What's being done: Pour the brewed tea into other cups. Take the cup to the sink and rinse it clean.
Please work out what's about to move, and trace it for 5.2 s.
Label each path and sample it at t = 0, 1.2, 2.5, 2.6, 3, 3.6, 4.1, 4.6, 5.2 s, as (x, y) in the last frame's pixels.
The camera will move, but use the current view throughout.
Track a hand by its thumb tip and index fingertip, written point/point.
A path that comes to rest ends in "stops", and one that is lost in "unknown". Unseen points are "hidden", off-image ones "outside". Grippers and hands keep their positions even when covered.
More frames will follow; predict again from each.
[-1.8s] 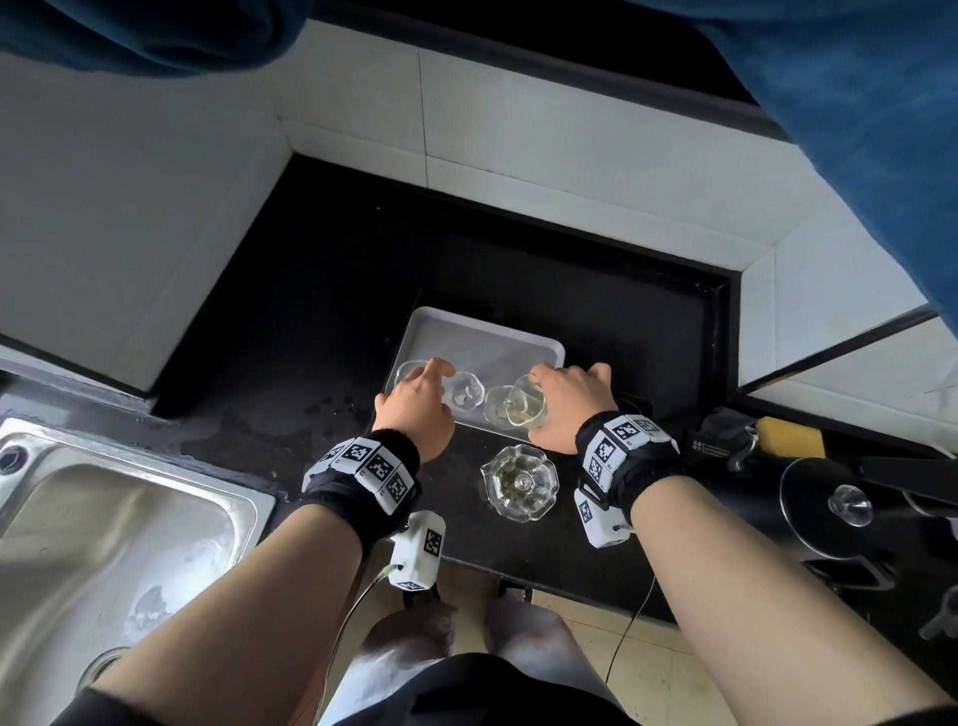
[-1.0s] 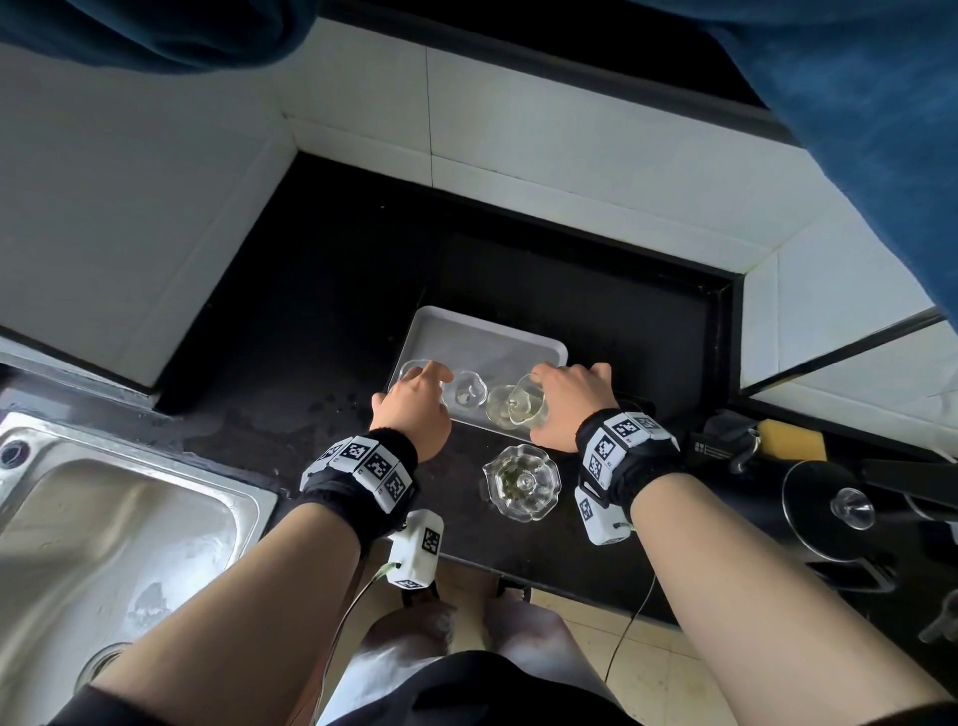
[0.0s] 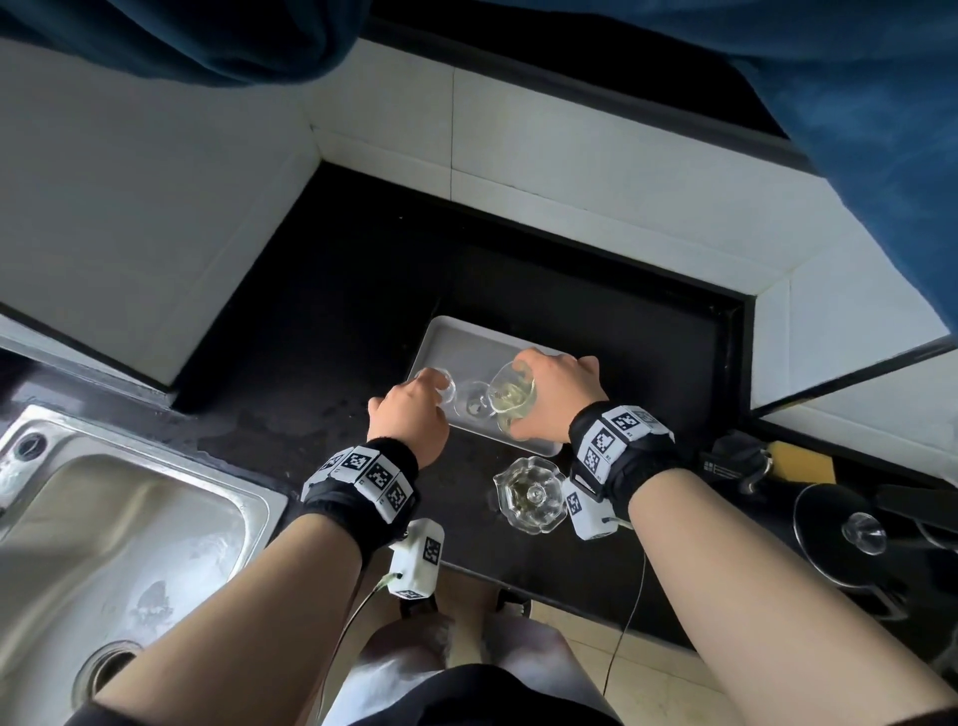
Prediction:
small glass tea pitcher: (512, 391) (510, 392) (597, 407) (600, 411) (585, 421) (491, 449) (211, 510) (58, 575) (21, 551)
faceted glass tea brewing bowl: (533, 494) (533, 494) (533, 494) (533, 494) (533, 494) (533, 494) (533, 494) (533, 494) (259, 501)
left hand: (425, 409)/(447, 382) (411, 414)/(438, 391) (517, 435)/(538, 430) (521, 442)/(542, 437) (512, 461)/(529, 450) (459, 515)/(447, 487) (268, 551)/(201, 507) (119, 592)/(42, 558) (83, 548)/outside
right hand: (506, 419)/(516, 367) (512, 426)/(513, 370) (597, 443)/(604, 391) (602, 448)/(609, 396) (589, 457)/(595, 401) (488, 495)/(485, 421) (192, 580)/(192, 481) (67, 619)/(51, 539) (190, 572)/(158, 492)

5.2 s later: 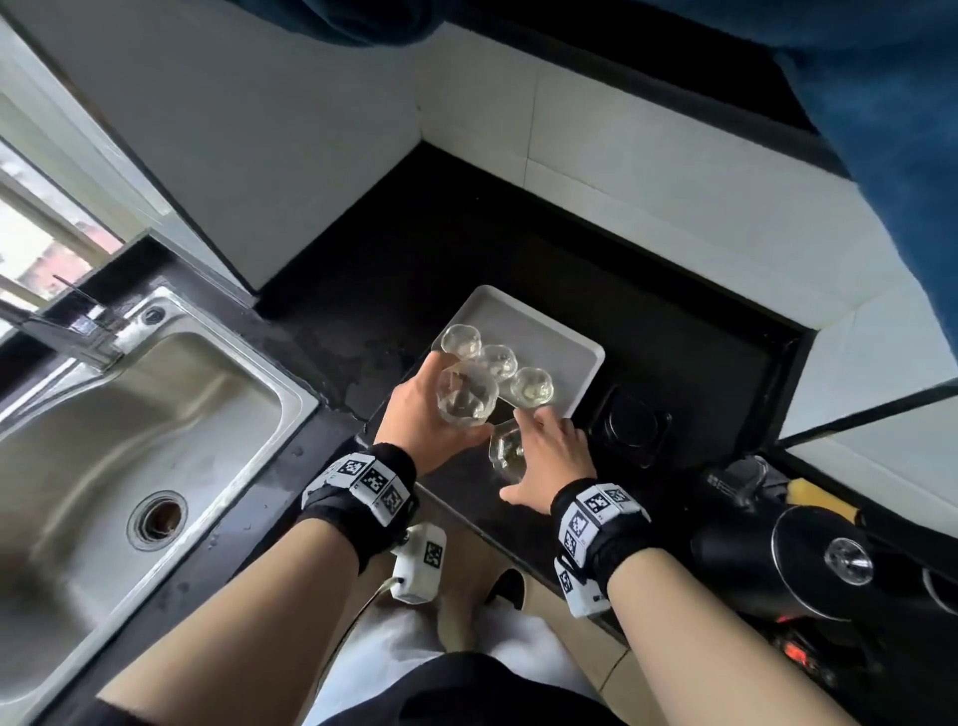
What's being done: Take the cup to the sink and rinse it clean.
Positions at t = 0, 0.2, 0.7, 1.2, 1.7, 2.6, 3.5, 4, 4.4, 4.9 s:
small glass tea pitcher: (465, 394) (488, 391) (515, 415) (494, 423) (473, 409) (438, 444) (413, 438) (441, 407) (431, 383) (447, 371)
faceted glass tea brewing bowl: (510, 451) (541, 449) (537, 451) (559, 446) (556, 434) (509, 447) (482, 431) (513, 405) (474, 399) (489, 395)
left hand: (493, 429)/(462, 370) (514, 428)/(483, 369) (541, 451)/(512, 402) (498, 464)/(489, 398) (468, 451)/(464, 406) (451, 477)/(437, 421) (432, 470)/(408, 420) (461, 442)/(435, 388) (454, 413)/(422, 362) (468, 401)/(437, 347)
right hand: (498, 493)/(520, 415) (535, 487)/(550, 417) (530, 486)/(554, 416) (553, 484)/(579, 417) (544, 469)/(574, 402) (493, 470)/(519, 440) (473, 456)/(489, 414) (500, 431)/(522, 382) (471, 437)/(481, 374) (487, 430)/(505, 373)

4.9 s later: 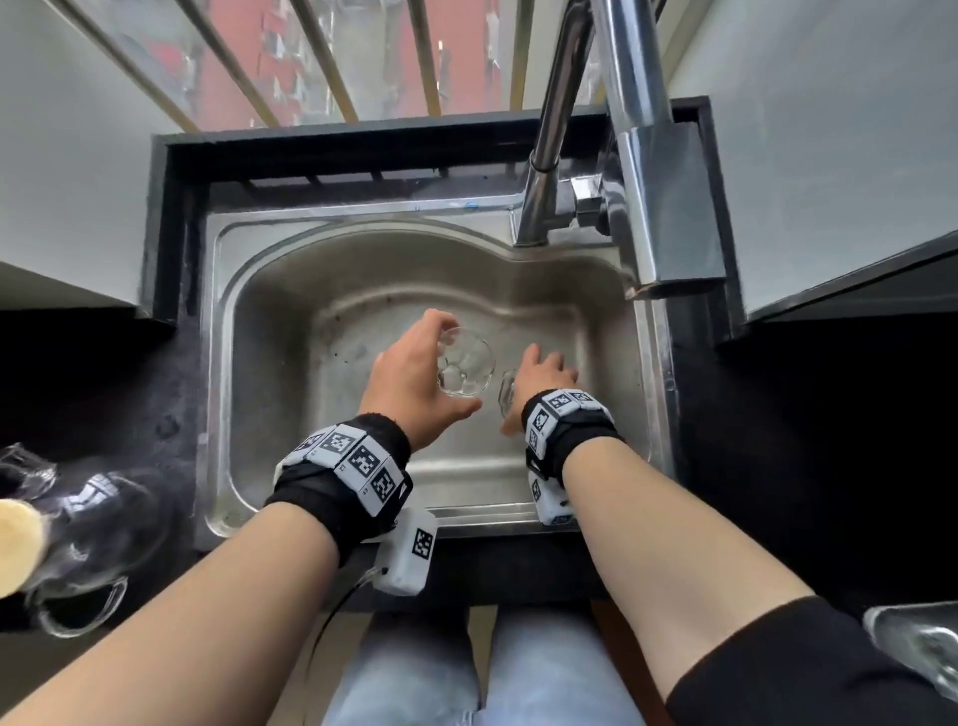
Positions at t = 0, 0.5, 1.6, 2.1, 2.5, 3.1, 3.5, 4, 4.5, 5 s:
small glass tea pitcher: (464, 364) (479, 367) (508, 387) (497, 402) (488, 414) (476, 421) (488, 430) (495, 437) (497, 424) (491, 436)
faceted glass tea brewing bowl: (512, 395) (525, 391) (533, 482) stops
chrome faucet lever: (429, 279) (429, 279) (604, 213) (617, 219) (622, 242) (636, 276) (634, 319) stops
left hand: (484, 403)/(456, 334) (498, 412)/(473, 340) (519, 432)/(509, 352) (503, 451)/(500, 370) (493, 463)/(494, 379) (478, 470)/(483, 392) (491, 477)/(483, 406) (499, 490)/(482, 409) (515, 469)/(500, 402) (485, 490)/(484, 415)
right hand: (505, 430)/(535, 367) (520, 422)/(552, 371) (597, 199)/(596, 191) (617, 192)/(613, 208) (616, 210)/(603, 228) (592, 264)/(591, 295) (549, 414)/(532, 395) (490, 486)/(494, 414) (472, 441)/(503, 396) (499, 436)/(499, 454)

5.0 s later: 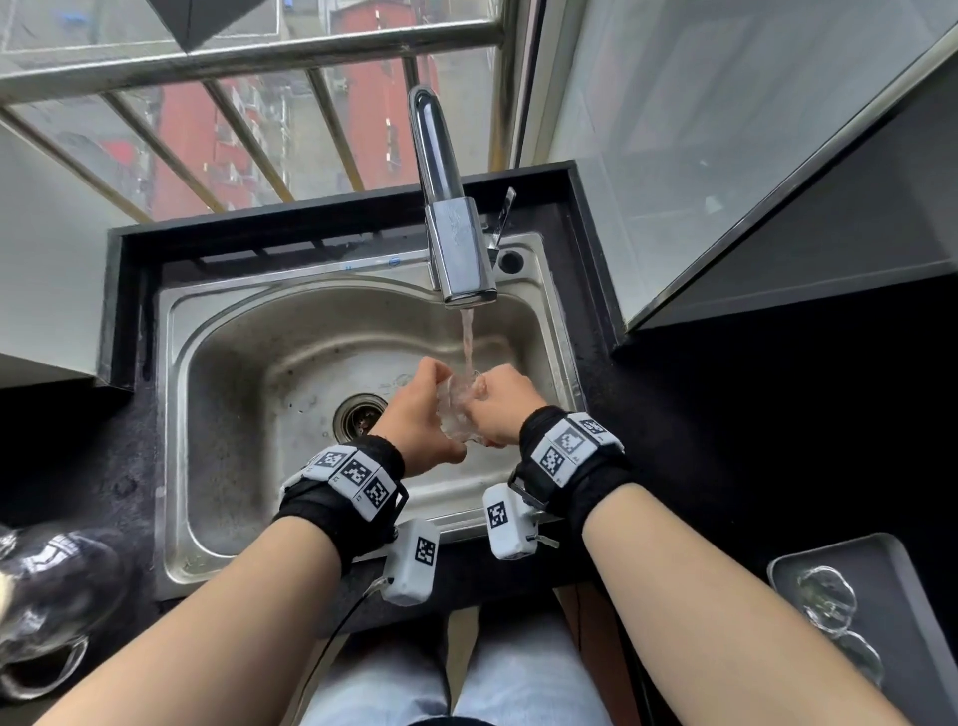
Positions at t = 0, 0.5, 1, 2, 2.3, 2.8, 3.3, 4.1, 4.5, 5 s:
small glass tea pitcher: (460, 406) (441, 424) (473, 498) outside outside outside (662, 533) (517, 347) (520, 357) (868, 569)
left hand: (462, 455)/(450, 387) (446, 445)/(451, 374) (487, 476)/(488, 397) (837, 631)/(794, 526) (806, 625)/(750, 578) (709, 565)/(732, 513) (512, 473)/(541, 427) (407, 394)/(436, 389) (427, 408)/(448, 407) (421, 429)/(429, 438)
right hand: (468, 405)/(470, 421) (470, 394)/(465, 411) (500, 429)/(487, 422) (870, 527)/(801, 560) (818, 562)/(778, 584) (774, 558)/(811, 535) (545, 461)/(593, 426) (509, 370)/(553, 334) (518, 384)/(551, 353) (488, 370)/(501, 345)

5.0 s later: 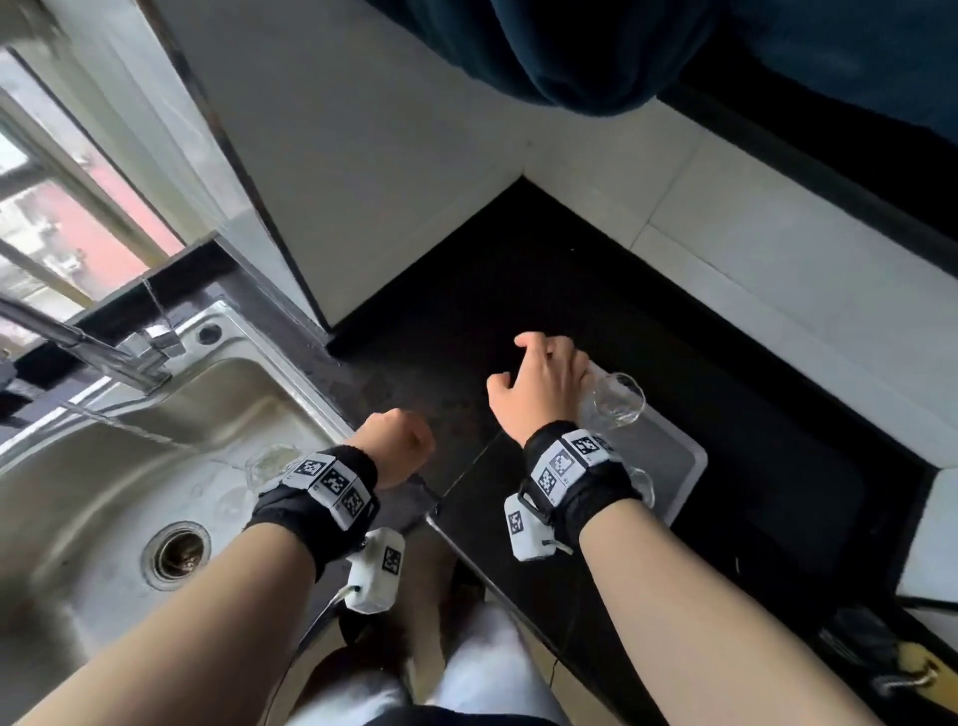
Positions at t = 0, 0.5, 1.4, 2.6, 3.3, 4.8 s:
faceted glass tea brewing bowl: (274, 469) (274, 469) (274, 469) (459, 441) (449, 454) (441, 436)
left hand: (419, 448)/(427, 458) (410, 462)/(402, 476) (393, 438)/(407, 425) (413, 437)/(416, 434) (403, 453)/(424, 437) (392, 451)/(409, 445)
right hand: (504, 381)/(519, 347) (481, 417)/(467, 419) (499, 385)/(485, 400) (513, 521)/(502, 500) (499, 469)/(486, 461) (517, 416)/(515, 390)

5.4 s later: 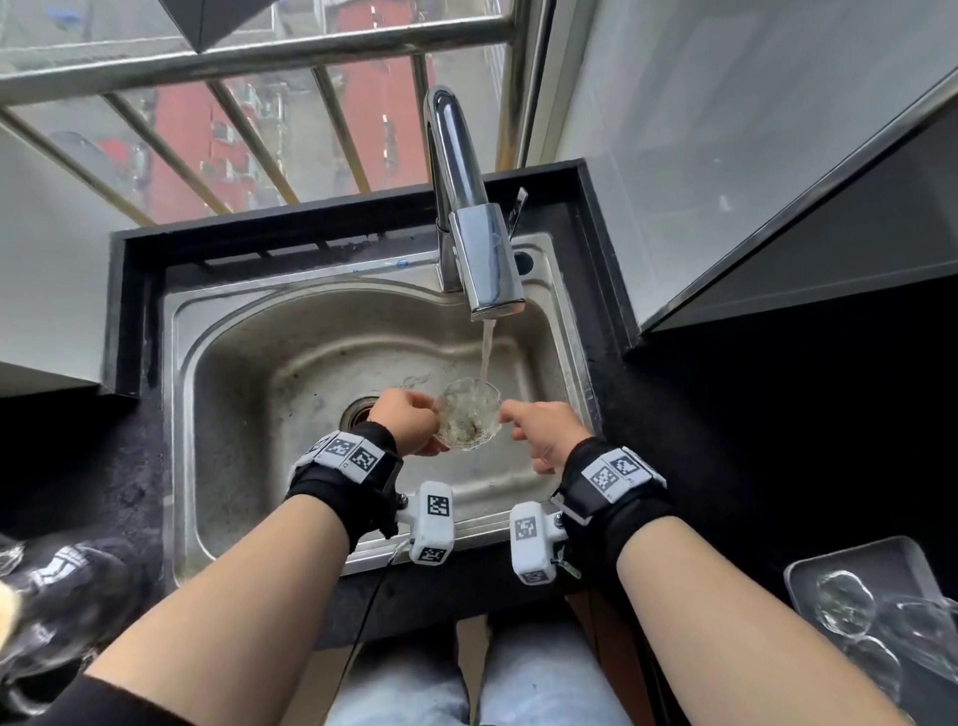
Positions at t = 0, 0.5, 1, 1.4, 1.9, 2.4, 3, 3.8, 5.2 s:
faceted glass tea brewing bowl: (467, 415) (483, 407) (488, 416) (517, 414) (491, 414) (508, 426) (477, 418) (470, 393) (505, 410)
left hand: (420, 428)/(447, 421) (431, 418)/(453, 411) (428, 416)/(445, 402) (443, 428)/(450, 418) (456, 407)/(453, 422) (482, 437)/(480, 426) (465, 429)/(458, 401) (472, 417)/(453, 365) (454, 435)/(483, 423)
right hand: (502, 417)/(510, 430) (499, 412)/(507, 418) (514, 404)/(535, 414) (513, 401)/(536, 407) (506, 413)/(512, 427) (527, 431)/(530, 431) (504, 412)/(503, 415) (529, 454)/(514, 429) (528, 418)/(530, 437)

